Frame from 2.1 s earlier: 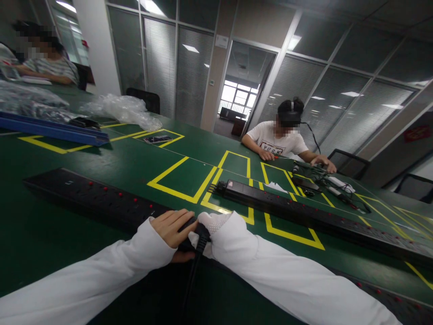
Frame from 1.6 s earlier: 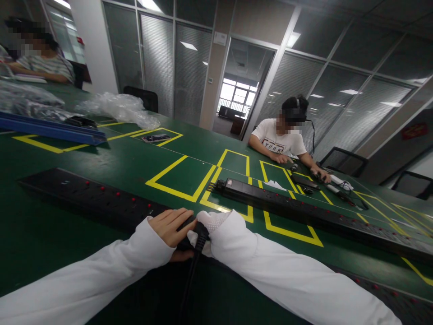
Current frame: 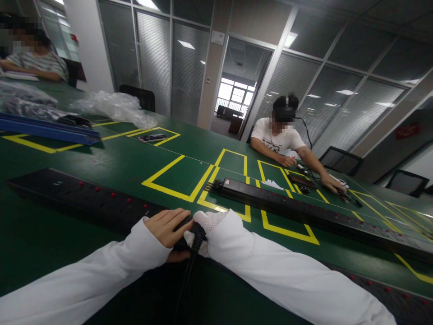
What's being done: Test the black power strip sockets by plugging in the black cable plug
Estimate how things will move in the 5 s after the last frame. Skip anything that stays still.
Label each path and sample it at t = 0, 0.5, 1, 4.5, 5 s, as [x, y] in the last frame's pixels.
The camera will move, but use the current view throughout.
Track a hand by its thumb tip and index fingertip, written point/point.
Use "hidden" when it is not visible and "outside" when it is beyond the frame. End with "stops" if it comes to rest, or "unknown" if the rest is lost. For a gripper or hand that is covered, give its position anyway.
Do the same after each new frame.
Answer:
black cable plug: [198, 233] [200, 233] [200, 232] hidden [192, 241]

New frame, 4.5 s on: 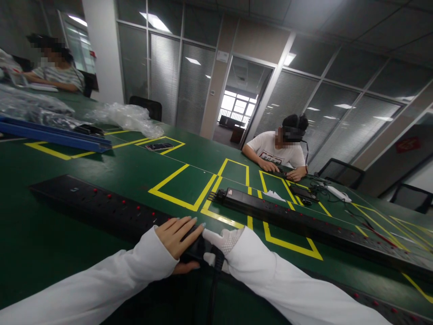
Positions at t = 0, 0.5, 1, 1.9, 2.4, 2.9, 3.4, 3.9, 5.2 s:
black power strip with red indicators: [146, 222] [138, 221] stops
left hand: [194, 258]/[203, 225] [188, 251]/[197, 230] [187, 252]/[200, 229] [188, 255]/[198, 233] [189, 255]/[198, 231] [188, 255]/[198, 230] [188, 254]/[197, 231] stops

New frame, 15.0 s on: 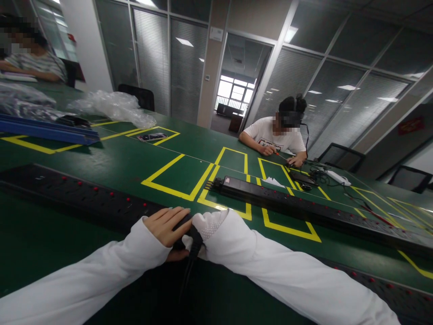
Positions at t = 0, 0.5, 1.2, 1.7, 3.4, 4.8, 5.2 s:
black cable plug: [196, 237] [204, 230] [225, 214] [217, 235] [188, 241] [186, 242] [188, 235]
right hand: [188, 243]/[197, 222] [193, 235]/[201, 222] [217, 212]/[215, 213] [206, 231]/[214, 228] [184, 244]/[175, 205] [184, 238]/[195, 224] [180, 233]/[194, 221]

